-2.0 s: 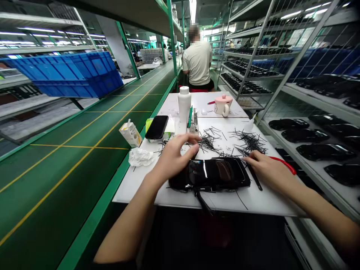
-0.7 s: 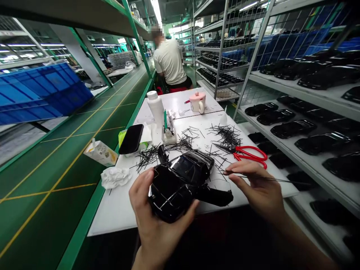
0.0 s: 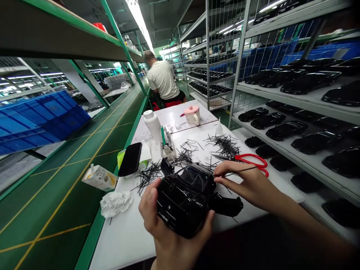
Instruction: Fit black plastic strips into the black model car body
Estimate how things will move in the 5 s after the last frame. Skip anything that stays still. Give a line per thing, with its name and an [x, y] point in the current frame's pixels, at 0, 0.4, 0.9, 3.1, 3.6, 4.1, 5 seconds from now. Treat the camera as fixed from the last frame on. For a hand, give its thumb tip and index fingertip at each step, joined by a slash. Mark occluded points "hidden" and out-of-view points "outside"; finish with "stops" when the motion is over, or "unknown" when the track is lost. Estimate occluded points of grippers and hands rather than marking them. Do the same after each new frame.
black tweezers: [237, 172] [231, 156] [235, 162] [305, 143] hidden hidden [232, 173]
thin black plastic strip: hidden hidden hidden hidden [241, 171] [233, 171] [220, 168]
left hand: [202, 205]/[151, 189] [202, 203]/[162, 184] [192, 207]/[143, 195] unknown
right hand: [217, 180]/[216, 180] [212, 170]/[217, 174] [215, 177]/[216, 179] [243, 155]/[247, 158] [245, 153]/[252, 156] [240, 151]/[247, 155] [230, 174]/[233, 175]

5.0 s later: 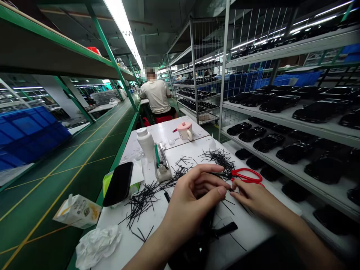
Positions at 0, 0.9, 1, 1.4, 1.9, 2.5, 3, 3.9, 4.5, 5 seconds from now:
red-handled scissors: [242, 175] [242, 186] [245, 182] [260, 197] [259, 199] [259, 199] [259, 199] [260, 200] [256, 187] [248, 191]
thin black plastic strip: [229, 190] [221, 184] [221, 184] [216, 176] [216, 177] [215, 178] [214, 178] [215, 179] hidden hidden
left hand: [230, 191]/[224, 171] [224, 183]/[209, 182] [223, 182]/[207, 182] [216, 176]/[203, 177] [217, 177]/[205, 179] [217, 180]/[203, 182] [217, 179]/[202, 183] [218, 180]/[199, 183] [202, 170]/[184, 177] [184, 173]/[173, 178]
right hand: [232, 191]/[235, 193] [246, 187]/[243, 180] [249, 185]/[247, 174] [257, 203]/[254, 177] [258, 204]/[254, 181] [259, 204]/[253, 183] [259, 205]/[253, 183] [261, 205]/[254, 185] [255, 189]/[253, 175] [234, 162]/[230, 157]

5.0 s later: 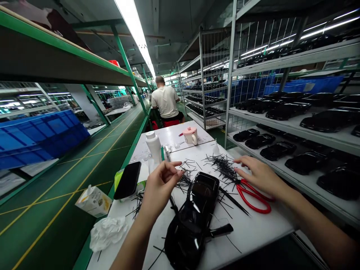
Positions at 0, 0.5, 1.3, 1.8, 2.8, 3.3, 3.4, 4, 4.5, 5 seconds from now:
thin black plastic strip: hidden hidden hidden [143, 179] [146, 181] [160, 176] [160, 177] stops
thin applicator stick: hidden hidden hidden hidden [176, 151] [234, 190] [237, 199] [232, 222] [212, 219] [212, 219]
left hand: [184, 172]/[175, 176] [183, 180]/[178, 180] [168, 173]/[166, 172] [144, 170]/[141, 170] [147, 171]/[145, 170] [161, 170]/[158, 168] stops

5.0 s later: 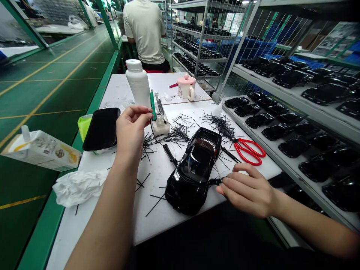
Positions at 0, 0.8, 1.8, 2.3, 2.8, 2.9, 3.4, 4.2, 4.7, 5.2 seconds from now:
thin black plastic strip: [152, 129] [150, 130] [136, 128] [135, 129] [137, 127] stops
thin applicator stick: [218, 171] [223, 171] [155, 113] [158, 108] [235, 104] [249, 124] [248, 167] [235, 177] [220, 174] [219, 172]
left hand: [153, 117]/[148, 113] [150, 115]/[145, 113] [136, 114]/[131, 113] [134, 114]/[129, 113] [137, 113]/[131, 111] [139, 113]/[133, 110] [137, 115]/[130, 108] [136, 114]/[129, 108] [138, 115]/[131, 109] [139, 115]/[132, 109]
right hand: [218, 186]/[229, 198] [226, 184]/[235, 195] [150, 107]/[161, 108] [155, 94]/[168, 99] [247, 88]/[257, 101] [265, 111]/[272, 123] [254, 169]/[258, 174] [233, 176]/[236, 184] [218, 185]/[234, 196] [216, 183]/[231, 193]

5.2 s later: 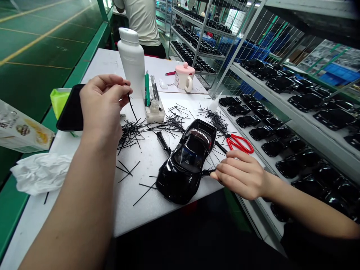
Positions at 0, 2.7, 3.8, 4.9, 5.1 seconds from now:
thin black plastic strip: [132, 108] hidden [273, 164] [279, 154] [281, 158]
small white glue bottle: [214, 105] hidden [298, 138] hidden hidden
left hand: [132, 94]/[124, 85] [261, 136]/[252, 145] [289, 149]/[259, 149] [274, 156]/[273, 159] [275, 160]/[277, 163]

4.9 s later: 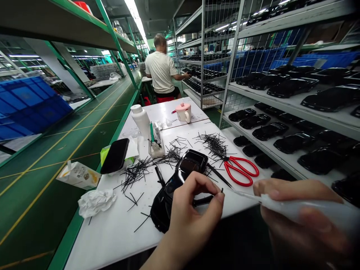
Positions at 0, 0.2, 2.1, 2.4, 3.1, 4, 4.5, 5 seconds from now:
thin black plastic strip: [222, 191] [225, 195] [225, 198] [225, 199] [224, 200] [224, 207] [225, 208] [225, 205]
small white glue bottle: hidden hidden [302, 214] hidden hidden [305, 230] [307, 229] [309, 229]
left hand: [220, 193]/[213, 197] [222, 197]/[216, 201] [221, 201]/[217, 204] [222, 202]/[218, 205] [221, 203]/[216, 208] [221, 211]/[218, 217] [222, 212]/[218, 217] [225, 208]/[219, 213]

